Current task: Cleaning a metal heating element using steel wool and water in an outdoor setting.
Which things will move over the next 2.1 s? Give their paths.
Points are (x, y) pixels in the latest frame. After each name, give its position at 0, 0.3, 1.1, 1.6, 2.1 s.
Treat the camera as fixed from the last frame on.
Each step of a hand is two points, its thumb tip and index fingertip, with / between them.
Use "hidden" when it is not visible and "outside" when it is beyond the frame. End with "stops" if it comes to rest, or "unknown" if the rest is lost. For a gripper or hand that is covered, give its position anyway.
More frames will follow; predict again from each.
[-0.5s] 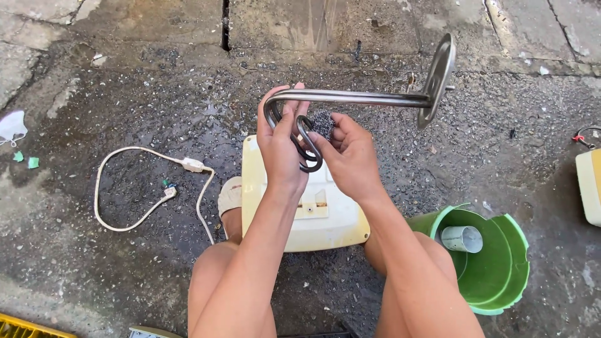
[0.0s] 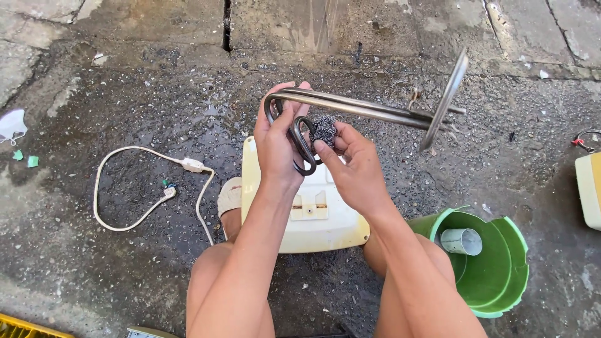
metal heating element with oval flange: (359, 108) (361, 108) (340, 114) (330, 116) (292, 120)
left hand: (286, 102)/(283, 83) (299, 109)/(294, 89) (278, 103)/(268, 81) (294, 117)/(288, 110) (286, 97)/(295, 87)
right hand: (314, 142)/(316, 127) (319, 130)/(318, 117) (313, 137)/(308, 127) (315, 127)/(322, 126) (302, 146)/(313, 141)

